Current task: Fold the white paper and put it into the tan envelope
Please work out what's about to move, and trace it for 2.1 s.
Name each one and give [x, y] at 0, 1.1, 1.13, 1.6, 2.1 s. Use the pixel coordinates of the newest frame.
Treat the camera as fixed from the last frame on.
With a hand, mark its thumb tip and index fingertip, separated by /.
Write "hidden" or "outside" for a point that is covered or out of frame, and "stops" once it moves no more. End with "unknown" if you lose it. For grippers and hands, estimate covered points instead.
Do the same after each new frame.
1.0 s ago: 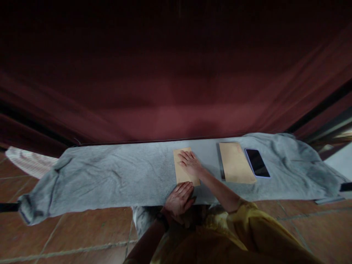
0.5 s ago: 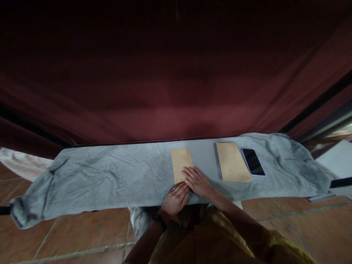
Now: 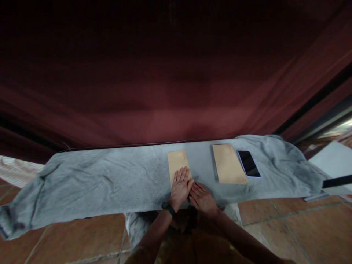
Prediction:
left hand: [191, 181]/[189, 171] [177, 182]/[175, 179] [177, 183]/[176, 179] [175, 183]/[174, 180] [178, 183]/[174, 175]
right hand: [190, 198]/[186, 190] [191, 192]/[188, 182] [191, 192]/[188, 182] [210, 172]/[211, 162] [193, 189]/[188, 179]

